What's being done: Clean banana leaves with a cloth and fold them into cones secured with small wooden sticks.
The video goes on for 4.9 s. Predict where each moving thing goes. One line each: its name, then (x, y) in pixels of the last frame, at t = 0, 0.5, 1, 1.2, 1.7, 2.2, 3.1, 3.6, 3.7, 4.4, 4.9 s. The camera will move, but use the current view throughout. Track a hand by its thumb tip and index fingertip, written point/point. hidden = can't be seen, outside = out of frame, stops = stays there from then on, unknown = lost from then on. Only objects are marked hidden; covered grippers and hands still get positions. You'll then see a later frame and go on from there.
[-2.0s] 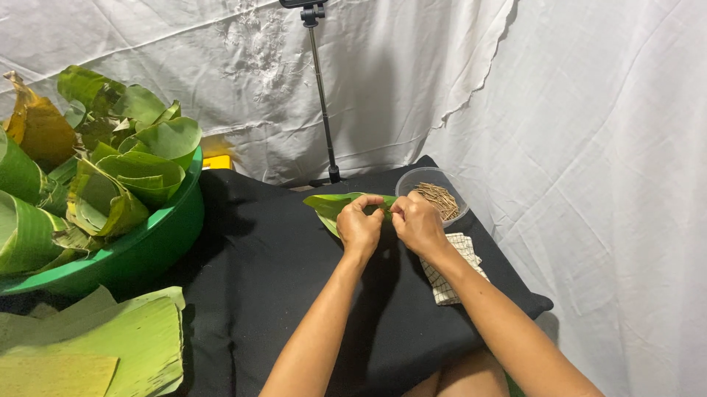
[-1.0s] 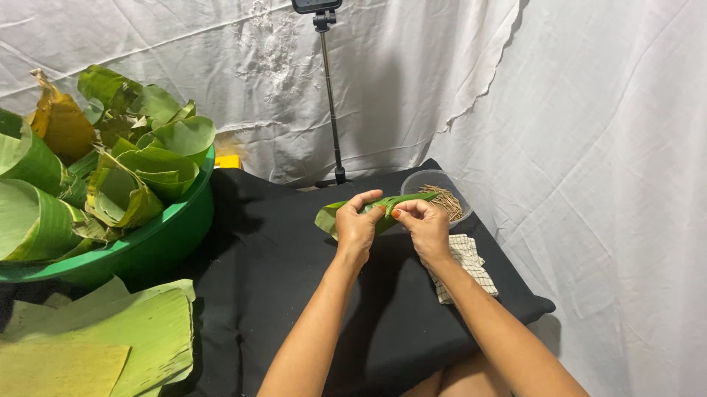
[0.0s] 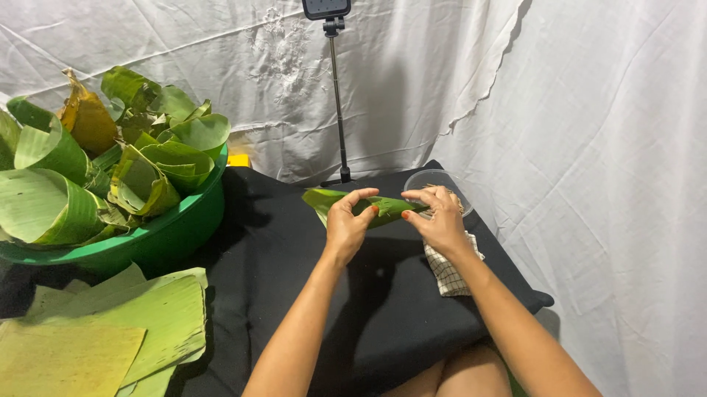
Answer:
green banana leaf cone: (376, 207) (378, 210) (372, 208) (359, 218) (342, 222) (343, 227) (360, 249) (357, 246) (355, 246) (352, 236) (348, 235)
left hand: (377, 209)/(378, 189) (352, 208)/(343, 180) (346, 218)/(345, 208) (343, 215)/(328, 202) (347, 234)/(307, 198) (353, 266)/(337, 221) (332, 253)/(350, 271) (339, 284)/(342, 263) (338, 282)/(342, 266) (330, 277)/(332, 257) (323, 280)/(321, 255)
right hand: (403, 212)/(404, 195) (427, 215)/(429, 202) (419, 235)/(425, 220) (400, 256)/(406, 243) (354, 279)/(373, 245) (357, 243)/(385, 204) (380, 221)/(380, 212) (396, 210)/(388, 199) (402, 209)/(392, 197) (401, 214)/(393, 206) (377, 230)/(379, 210)

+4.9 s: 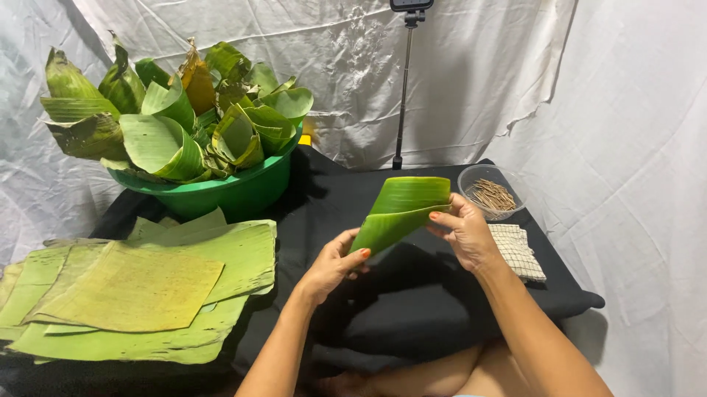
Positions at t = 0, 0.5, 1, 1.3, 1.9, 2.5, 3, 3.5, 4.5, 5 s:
green banana leaf cone: (398, 214) (390, 208) (384, 212) (357, 205) (339, 238) (204, 200) (128, 106) (180, 108) (152, 87) (185, 115)
nested olive-green leaf cones: (236, 138) (236, 138) (236, 138) (236, 138) (236, 138) (236, 138) hidden hidden (258, 135) (250, 134)
left hand: (371, 252)/(369, 231) (376, 248)/(366, 219) (410, 248)/(381, 218) (386, 235)/(359, 226) (311, 228)/(292, 226) (164, 198)/(157, 192) (109, 104)/(78, 107) (179, 110)/(175, 97) (168, 121)/(132, 92) (199, 141)/(194, 133)
right hand: (427, 213)/(430, 195) (409, 232)/(428, 173) (394, 218)/(397, 200) (380, 257)/(382, 227) (401, 263)/(395, 249) (292, 211)/(287, 200) (225, 132)/(211, 116) (224, 146)/(236, 106) (295, 135)/(291, 129) (279, 140)/(280, 129)

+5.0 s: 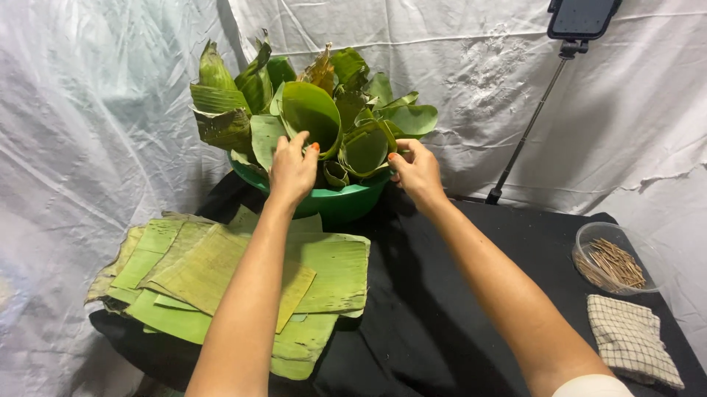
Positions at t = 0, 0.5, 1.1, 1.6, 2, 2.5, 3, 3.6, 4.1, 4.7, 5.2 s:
yellow-green banana leaf sheet: (260, 278) (260, 278) (252, 285) (284, 291) (318, 288) (405, 296) (493, 304) (500, 315) stops
white checkered cloth: (631, 340) (631, 340) (631, 340) (631, 340) (631, 340) (631, 340) (631, 340) (644, 337) (475, 283) (539, 302) (476, 287)
left hand: (315, 145)/(309, 135) (274, 178)/(275, 157) (256, 283)/(232, 260) (252, 283)/(221, 261) (263, 284)/(260, 270) (342, 293)/(336, 253) (418, 298)/(423, 272) (419, 298)/(424, 279) stops
right hand: (390, 156)/(392, 145) (360, 204)/(379, 176) (299, 301)/(309, 257) (337, 266)/(336, 262) (376, 264)/(379, 258) (454, 266)/(456, 264) (541, 282)/(543, 276) (598, 325)/(578, 300) (474, 296)/(460, 279) (533, 314)/(516, 291) (468, 301)/(450, 275)

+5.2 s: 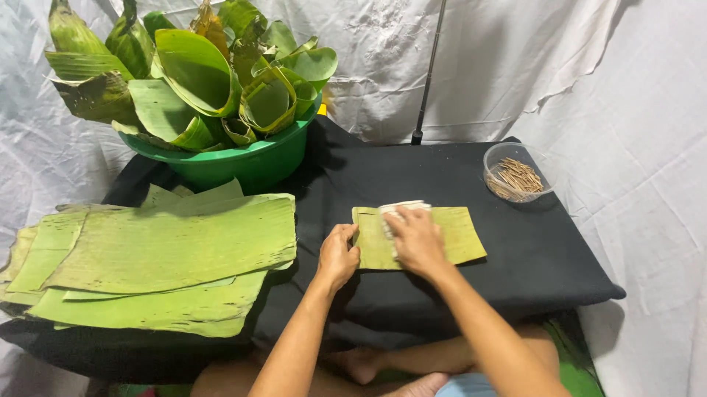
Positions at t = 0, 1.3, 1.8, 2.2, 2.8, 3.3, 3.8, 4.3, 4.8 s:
yellow-green banana leaf sheet: (420, 237) (410, 242) (395, 239) (403, 237) (399, 237) (395, 237) (405, 241) (403, 237) (415, 235)
white checkered cloth: (402, 221) (451, 232) (436, 226) (397, 225) (412, 232) (440, 236) (388, 224) (435, 237) (486, 242)
left hand: (356, 249)/(358, 226) (415, 242)/(415, 221) (436, 246)/(437, 235) (388, 243)/(391, 236) (397, 250)/(404, 247) (432, 256)/(437, 252) (382, 241)/(389, 233) (387, 265)/(371, 232) (356, 253)/(371, 241)
right hand: (401, 237)/(382, 216) (482, 221)/(475, 205) (456, 225)/(455, 225) (456, 222)/(457, 223) (457, 226)/(456, 225) (459, 225)/(456, 223) (460, 227)/(458, 225) (464, 211)/(463, 211) (480, 238)/(492, 207)

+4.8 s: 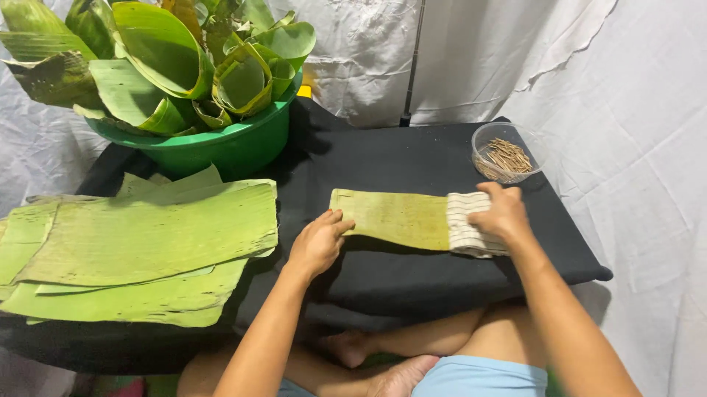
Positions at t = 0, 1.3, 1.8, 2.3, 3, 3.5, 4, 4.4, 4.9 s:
white checkered cloth: (473, 224) (436, 183) (439, 200) (417, 205) (377, 221) (378, 219) (387, 211) (397, 213) (359, 215)
left hand: (341, 238)/(356, 225) (346, 227)/(346, 196) (337, 229)/(342, 197) (339, 229)/(339, 197) (342, 230)/(339, 198) (364, 217)/(357, 196) (398, 231)/(402, 211) (406, 233)/(412, 212) (357, 226)/(360, 199)
right hand: (466, 220)/(479, 188) (442, 198)/(433, 167) (434, 209)/(424, 187) (413, 220)/(403, 201) (447, 194)/(446, 180) (441, 201)/(438, 192) (447, 205)/(440, 193) stops

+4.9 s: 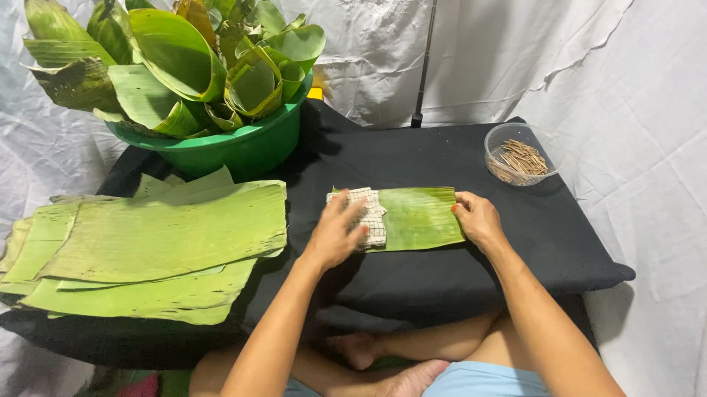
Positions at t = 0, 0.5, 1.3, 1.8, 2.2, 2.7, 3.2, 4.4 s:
yellow-green banana leaf sheet: (400, 218) (408, 216) (396, 220) (398, 171) (393, 227) (394, 220) (390, 248) (383, 229)
white checkered cloth: (362, 217) (352, 221) (495, 214) stops
left hand: (363, 228)/(366, 201) (334, 242)/(334, 234) (339, 220)/(336, 201) (312, 180)/(313, 182) (348, 221)/(329, 186) (346, 217)/(344, 193) (365, 218)/(375, 215) (366, 210)/(371, 192)
right hand: (455, 206)/(449, 195) (363, 238)/(359, 214) (454, 200)/(447, 183) (481, 151)/(468, 146) (450, 222)/(446, 217) (442, 198)/(439, 184) (418, 197)/(409, 190) (399, 198)/(418, 174)

